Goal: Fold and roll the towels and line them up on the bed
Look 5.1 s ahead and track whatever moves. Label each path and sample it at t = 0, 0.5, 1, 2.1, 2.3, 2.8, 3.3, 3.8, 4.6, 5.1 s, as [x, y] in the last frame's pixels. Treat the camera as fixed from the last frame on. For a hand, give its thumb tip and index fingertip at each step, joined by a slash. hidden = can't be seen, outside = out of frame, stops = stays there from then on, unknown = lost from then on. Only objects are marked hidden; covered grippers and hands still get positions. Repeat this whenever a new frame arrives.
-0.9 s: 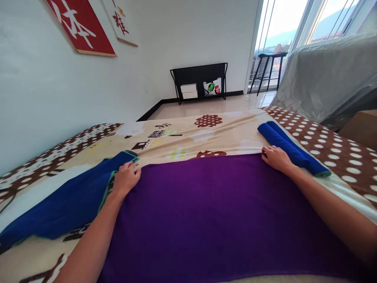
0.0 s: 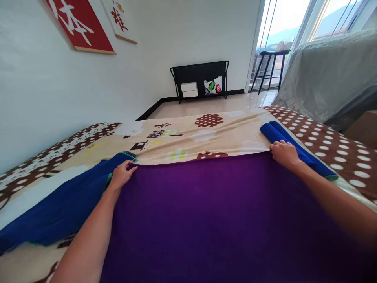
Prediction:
purple towel: [212, 203] [216, 204] [212, 203] [212, 203] [212, 203] [212, 203] [214, 210] [213, 204] stops
left hand: [137, 167]/[136, 165] [149, 165]/[150, 161] [205, 171]/[205, 159] [201, 182]/[199, 172] [174, 191]/[171, 180] [103, 276]/[105, 248] outside/[92, 274] [230, 243]/[232, 217] [190, 217]/[191, 194] [142, 188]/[140, 180]
right hand: [273, 153]/[273, 153] [273, 153]/[270, 152] [210, 170]/[206, 162] [214, 182]/[214, 170] [253, 181]/[252, 169] [333, 228]/[320, 204] outside/[361, 235] [235, 242]/[229, 216] [235, 223]/[227, 201] [272, 169]/[273, 162]

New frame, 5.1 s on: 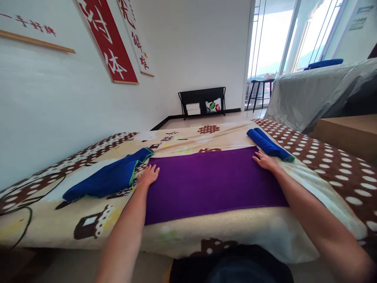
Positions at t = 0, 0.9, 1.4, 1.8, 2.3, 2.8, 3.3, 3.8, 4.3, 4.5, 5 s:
purple towel: [209, 180] [209, 180] [209, 180] [209, 182] [212, 167] [224, 117] [202, 116] [198, 122] [199, 124] [198, 130] [198, 126]
left hand: [160, 167]/[158, 164] [167, 157]/[165, 155] [205, 153]/[203, 152] [202, 153]/[200, 154] [199, 139]/[198, 141] [158, 89]/[155, 89] [137, 84]/[138, 78] [146, 88]/[146, 86] [147, 98]/[146, 96] [147, 104]/[146, 101] unknown
right hand: [250, 155]/[253, 153] [244, 149]/[245, 146] [206, 219]/[199, 211] unknown

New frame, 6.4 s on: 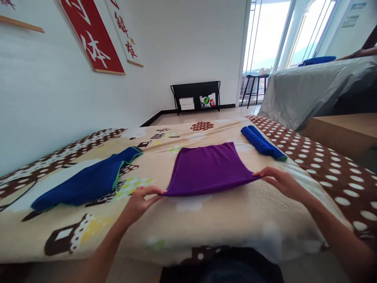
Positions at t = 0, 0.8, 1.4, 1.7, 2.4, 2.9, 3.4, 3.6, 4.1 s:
purple towel: [209, 168] [213, 182] stops
left hand: [161, 193]/[162, 192] [177, 216]/[184, 212] [181, 217]/[179, 199] [189, 200]/[191, 186] [190, 168]/[189, 161] [193, 160]/[189, 155] [206, 159]/[204, 153] [191, 158]/[188, 154] [205, 162]/[203, 155]
right hand: [262, 176]/[259, 176] [260, 200]/[253, 190] [248, 205]/[247, 190] [231, 192]/[228, 179] [224, 163]/[226, 156] [227, 155]/[228, 150] [210, 158]/[208, 153] [226, 153]/[227, 149] [211, 160]/[213, 154]

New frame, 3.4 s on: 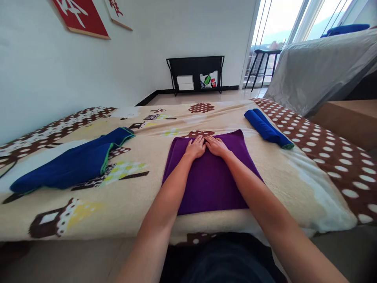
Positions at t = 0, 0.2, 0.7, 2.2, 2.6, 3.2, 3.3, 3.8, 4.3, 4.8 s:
left hand: [204, 143]/[202, 137] [188, 143]/[185, 137] [203, 146]/[201, 140] [197, 140]/[197, 133] [181, 144]/[178, 138] [205, 171]/[208, 159] [205, 183]/[209, 170] [157, 220]/[167, 203] [152, 217]/[162, 211] [150, 219]/[160, 213]
right hand: [208, 143]/[207, 137] [226, 138]/[228, 134] [210, 145]/[212, 138] [212, 142]/[211, 136] [232, 138]/[233, 134] [209, 171]/[206, 159] [213, 183]/[208, 170] [266, 208]/[256, 193] [272, 205]/[265, 196] [275, 206]/[266, 199]

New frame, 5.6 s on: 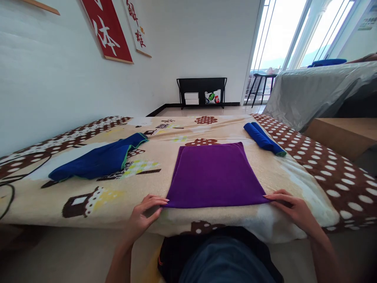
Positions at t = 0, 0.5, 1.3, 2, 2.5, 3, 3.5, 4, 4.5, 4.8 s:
left hand: [161, 207]/[167, 205] [167, 195]/[166, 191] [180, 194]/[180, 193] [208, 193]/[206, 194] [182, 192]/[179, 194] [205, 196]/[211, 187] [189, 205]/[196, 191] [167, 204]/[174, 194] [162, 203]/[169, 198] [164, 202]/[168, 200]
right hand: [273, 203]/[266, 198] [265, 191]/[264, 189] [251, 190]/[254, 188] [220, 194]/[221, 194] [248, 189]/[254, 191] [234, 199]/[228, 194] [245, 204]/[237, 192] [267, 201]/[259, 193] [275, 201]/[267, 197] [273, 200]/[267, 199]

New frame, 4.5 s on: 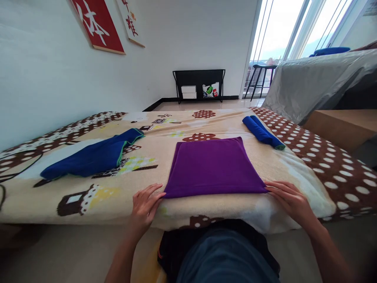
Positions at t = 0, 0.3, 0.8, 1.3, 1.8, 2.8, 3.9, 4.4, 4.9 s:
left hand: [159, 200]/[166, 195] [161, 198]/[166, 197] [200, 190]/[206, 183] [207, 187]/[209, 183] [201, 188]/[208, 180] [207, 182]/[208, 172] [169, 189]/[177, 183] [163, 196]/[171, 187] [205, 188]/[214, 180]
right hand: [273, 195]/[265, 190] [271, 193]/[264, 193] [226, 190]/[222, 185] [220, 186]/[216, 183] [228, 187]/[221, 180] [223, 178]/[221, 170] [257, 184]/[251, 177] [266, 186]/[260, 181] [220, 186]/[213, 178]

